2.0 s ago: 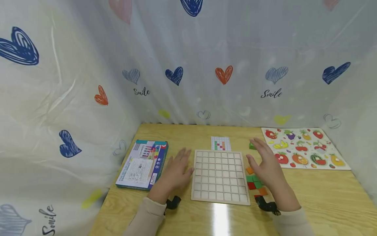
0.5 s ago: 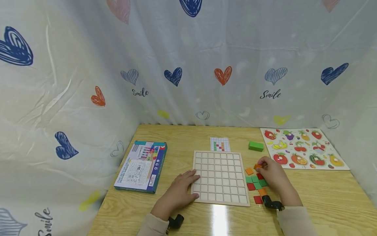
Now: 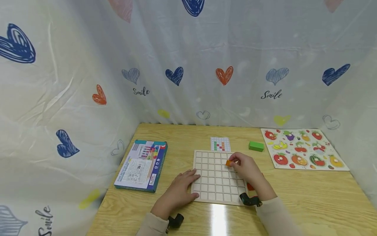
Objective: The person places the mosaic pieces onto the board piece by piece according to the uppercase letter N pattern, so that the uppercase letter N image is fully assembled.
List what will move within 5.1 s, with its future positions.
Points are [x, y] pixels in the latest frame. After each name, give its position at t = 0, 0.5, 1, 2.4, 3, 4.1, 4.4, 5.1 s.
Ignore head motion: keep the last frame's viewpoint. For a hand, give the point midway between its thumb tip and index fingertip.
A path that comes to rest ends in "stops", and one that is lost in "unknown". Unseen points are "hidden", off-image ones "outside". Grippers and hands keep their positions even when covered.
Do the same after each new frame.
orange square tile: hidden hidden hidden [249, 170] [252, 167] [225, 174] stops
right hand: [229, 162] [224, 167] [224, 167] [248, 171] [250, 168] [225, 174] [225, 174] [250, 174]

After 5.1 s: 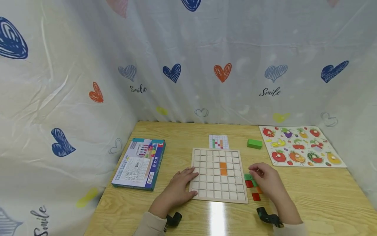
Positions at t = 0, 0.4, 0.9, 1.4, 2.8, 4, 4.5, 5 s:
orange square tile: [260, 190] [261, 189] [262, 188] [266, 186] [224, 179] stops
right hand: [248, 171] [260, 188] [259, 189] [261, 187] [224, 178] [257, 171] [257, 172] [258, 174]

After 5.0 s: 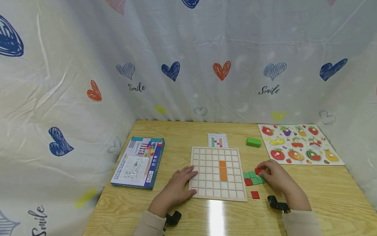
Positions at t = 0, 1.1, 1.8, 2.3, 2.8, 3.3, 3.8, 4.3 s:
red square tile: [258, 171] [224, 181] [224, 185] stops
red square tile: [255, 195] [255, 195] [255, 195] [255, 195] [255, 195] [255, 194] [257, 191] [218, 175]
right hand: [257, 172] [225, 181] [224, 184] [224, 185] [249, 184] [252, 195] [254, 191] [218, 174]

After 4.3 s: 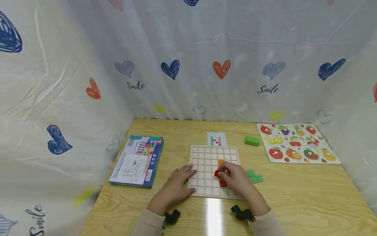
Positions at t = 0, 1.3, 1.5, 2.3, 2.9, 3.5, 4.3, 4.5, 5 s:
red square tile: [247, 181] [247, 181] [247, 181] [247, 181] [248, 184] [244, 174] [207, 165] [208, 167] [208, 168]
right hand: [218, 173] [214, 175] [218, 173] [247, 183] [245, 184] [243, 175] [207, 164] [207, 166] [206, 167]

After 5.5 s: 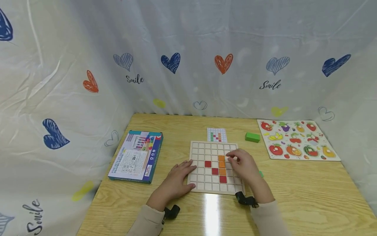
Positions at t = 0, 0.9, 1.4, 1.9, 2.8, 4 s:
green square tile: [246, 169] [247, 167] [233, 155] [201, 155] stops
right hand: [226, 158] [247, 168] [234, 155] [201, 154] [202, 156] [251, 168]

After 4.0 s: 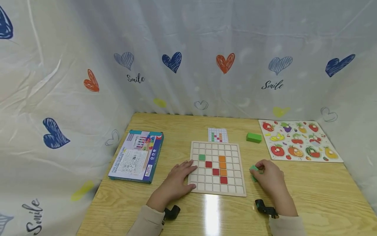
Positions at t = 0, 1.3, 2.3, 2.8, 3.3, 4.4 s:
green square tile: [254, 168] [201, 163] stops
green square tile: [254, 178] [254, 178] [255, 178] [256, 177] [259, 172] [201, 169]
right hand: [252, 169] [200, 162] [233, 163] [253, 178] [257, 172] [200, 169]

